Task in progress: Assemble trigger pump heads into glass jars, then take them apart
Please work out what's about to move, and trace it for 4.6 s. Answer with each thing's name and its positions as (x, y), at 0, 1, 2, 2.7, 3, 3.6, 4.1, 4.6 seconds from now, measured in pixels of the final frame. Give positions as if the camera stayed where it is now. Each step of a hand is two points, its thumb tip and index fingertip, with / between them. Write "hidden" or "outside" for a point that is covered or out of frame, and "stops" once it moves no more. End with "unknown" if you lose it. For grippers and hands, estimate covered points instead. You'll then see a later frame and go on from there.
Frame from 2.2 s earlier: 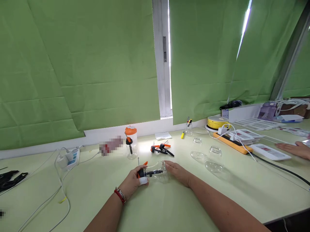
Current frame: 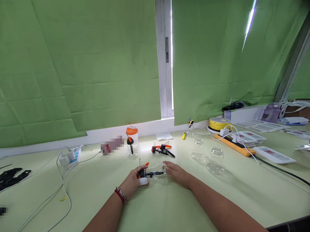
black and orange trigger pump head: (148, 173) (149, 173) (151, 157) (138, 151) (144, 145) (142, 141) stops
clear glass jar: (160, 173) (161, 173) (151, 168) (139, 163) (144, 155) (143, 151) stops
black and orange trigger pump head: (157, 150) (157, 150) (157, 150) (157, 150) (157, 150) (156, 148) (158, 151) (154, 159)
left hand: (149, 181)/(149, 167) (150, 180)/(150, 168) (149, 173)/(145, 157) (137, 170)/(135, 159) (143, 175)/(142, 161) (143, 176)/(143, 163) (143, 175)/(143, 163) (143, 174)/(141, 162)
right hand: (165, 168)/(160, 169) (166, 167)/(160, 169) (153, 177)/(154, 163) (143, 168)/(145, 158) (145, 160)/(149, 149) (154, 154)/(153, 149) (160, 166)/(155, 157) (164, 165)/(158, 162)

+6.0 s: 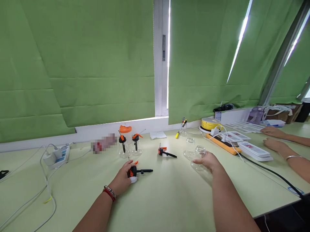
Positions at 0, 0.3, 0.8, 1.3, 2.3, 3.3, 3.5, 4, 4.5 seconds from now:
black and orange trigger pump head: (138, 171) (136, 172) (130, 167) (131, 169) (138, 171) stops
clear glass jar: hidden (186, 163) (162, 160) (160, 165) (152, 170) stops
left hand: (137, 179)/(138, 167) (135, 178)/(136, 167) (132, 173)/(131, 163) (132, 174)/(130, 165) (138, 177)/(136, 167) (140, 175)/(138, 168) stops

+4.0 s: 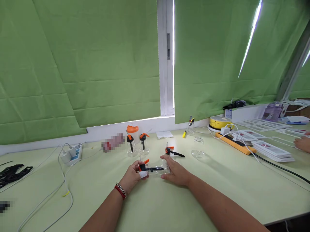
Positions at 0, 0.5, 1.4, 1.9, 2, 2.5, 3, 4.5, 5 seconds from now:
left hand: (149, 172)/(145, 165) (148, 172)/(147, 165) (151, 178)/(151, 168) (149, 176)/(149, 165) (148, 174)/(148, 164) (148, 176)/(148, 165) (149, 177)/(149, 166) (148, 175)/(147, 166) (147, 175)/(145, 165)
right hand: (163, 178)/(160, 157) (162, 179)/(160, 158) (163, 170)/(162, 165) unknown

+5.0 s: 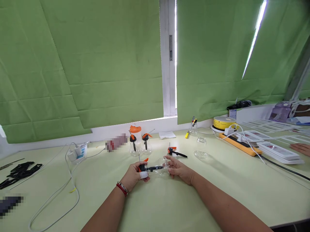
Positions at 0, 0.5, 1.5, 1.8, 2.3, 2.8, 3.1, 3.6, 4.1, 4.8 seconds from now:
right hand: (168, 168)/(164, 157) (169, 161)/(165, 166) (168, 162)/(165, 169) (168, 166)/(162, 160) (168, 160)/(162, 162) (168, 160)/(164, 166) (167, 168)/(164, 158) (167, 168)/(164, 157) (168, 162)/(164, 161) (167, 164)/(164, 155)

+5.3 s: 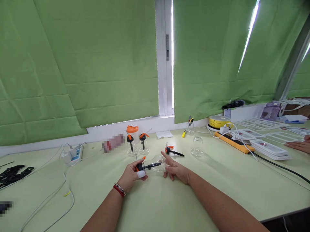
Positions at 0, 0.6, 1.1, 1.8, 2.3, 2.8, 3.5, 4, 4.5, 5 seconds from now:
black and orange trigger pump head: (145, 167) (145, 168) (145, 168) (144, 169) (144, 169) (144, 167) (155, 146) (156, 137) stops
clear glass jar: (157, 164) (157, 168) (158, 167) (157, 167) (157, 168) (155, 169) (156, 156) (157, 146) stops
black and orange trigger pump head: (172, 151) (172, 151) (172, 151) (172, 151) (172, 151) (172, 151) (172, 151) (172, 151) (171, 149) (155, 171)
right hand: (165, 165)/(162, 154) (165, 163)/(161, 165) (164, 166)/(160, 158) (164, 166)/(160, 156) (164, 163)/(160, 158) (161, 171)/(158, 155) (154, 159)/(159, 149) (158, 151)/(162, 145) (173, 154)/(171, 147) (160, 177)/(158, 172)

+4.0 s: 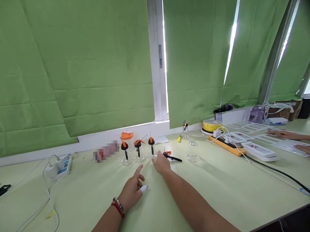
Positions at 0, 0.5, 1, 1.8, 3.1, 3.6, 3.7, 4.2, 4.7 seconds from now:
black and orange trigger pump head: (170, 157) (167, 156) (151, 182) (141, 178) (139, 177) (140, 177) (142, 178) (145, 178) (145, 180)
clear glass jar: (193, 152) (193, 152) (193, 152) (191, 152) (166, 169) (157, 173) (156, 173) stops
left hand: (145, 187)/(143, 165) (143, 186)/(140, 165) (143, 190)/(143, 166) (139, 186)/(139, 172) (139, 184)/(137, 175) (142, 182)/(139, 175) (144, 183)/(141, 176) (147, 185)/(143, 176) (148, 184)/(148, 175)
right hand: (154, 159)/(158, 151) (169, 161)/(168, 154) (157, 188)/(154, 182) (186, 155)/(196, 150) (172, 172)/(169, 159) (165, 179)/(161, 164) (163, 179)/(160, 164) (161, 181)/(159, 165) (161, 181)/(159, 167)

